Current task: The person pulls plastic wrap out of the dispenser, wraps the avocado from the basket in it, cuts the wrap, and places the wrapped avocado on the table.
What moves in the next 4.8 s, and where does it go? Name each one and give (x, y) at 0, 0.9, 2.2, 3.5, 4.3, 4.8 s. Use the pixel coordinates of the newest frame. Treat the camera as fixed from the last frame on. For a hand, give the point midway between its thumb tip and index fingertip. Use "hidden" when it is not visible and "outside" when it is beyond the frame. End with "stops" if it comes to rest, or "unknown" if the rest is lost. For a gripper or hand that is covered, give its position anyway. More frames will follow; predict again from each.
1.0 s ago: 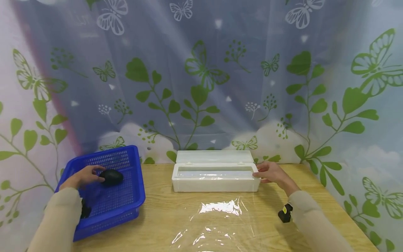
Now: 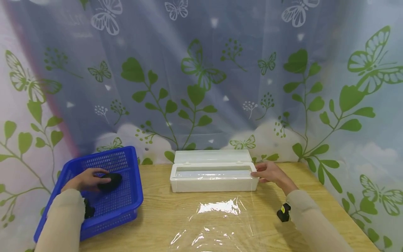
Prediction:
dark green avocado: (110, 181) (125, 167) (182, 186) (212, 221) stops
left hand: (114, 175) (127, 162) (182, 180) (211, 214) stops

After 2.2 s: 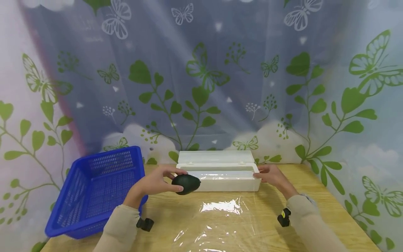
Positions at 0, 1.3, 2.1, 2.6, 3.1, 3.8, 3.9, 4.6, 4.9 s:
dark green avocado: (186, 184) (215, 219) (217, 221) (216, 219) (217, 220) (218, 218) stops
left hand: (186, 178) (213, 212) (216, 215) (216, 213) (216, 214) (216, 213) (216, 212) (207, 208) (200, 224)
right hand: (253, 169) (253, 169) (253, 170) (253, 170) (253, 170) (253, 170) (253, 170) (254, 168) (250, 179)

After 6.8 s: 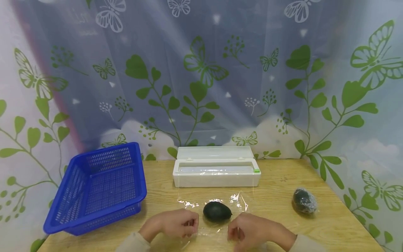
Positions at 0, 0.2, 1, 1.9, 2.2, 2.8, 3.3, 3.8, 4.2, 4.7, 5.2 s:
clear plastic wrap sheet: (217, 223) (217, 222) (217, 213) (217, 206) (217, 206) (218, 208) (221, 208) (221, 208) (221, 207) (222, 205) (222, 204)
left hand: (195, 226) (195, 222) (193, 212) (191, 201) (190, 201) (211, 198) (217, 203) (217, 203) (216, 203) (215, 202) (214, 199)
right hand: (232, 239) (231, 235) (237, 214) (233, 202) (233, 202) (232, 204) (233, 205) (232, 204) (233, 201) (236, 194) (238, 192)

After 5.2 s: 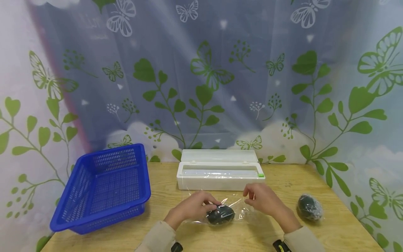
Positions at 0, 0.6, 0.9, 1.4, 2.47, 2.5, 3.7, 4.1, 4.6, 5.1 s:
dark green avocado: (220, 215) (221, 215) (220, 216) (219, 215) (219, 211) (219, 211) (219, 206) (218, 205) (218, 204) (218, 201)
clear plastic wrap sheet: (225, 207) (225, 207) (225, 207) (220, 203) (220, 200) (220, 200) (220, 195) (220, 195) stops
right hand: (242, 196) (244, 197) (244, 195) (224, 208) (219, 206) (219, 206) (221, 200) (221, 198) (219, 197) (220, 192)

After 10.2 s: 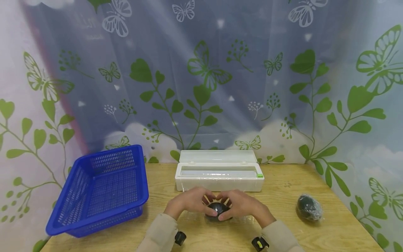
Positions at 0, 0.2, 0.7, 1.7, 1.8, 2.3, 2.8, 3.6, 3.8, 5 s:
left hand: (216, 202) (217, 203) (216, 201) (211, 196) (211, 195) (209, 195) (210, 195) (214, 192) (218, 189) (253, 177)
right hand: (217, 204) (217, 205) (219, 200) (254, 172) stops

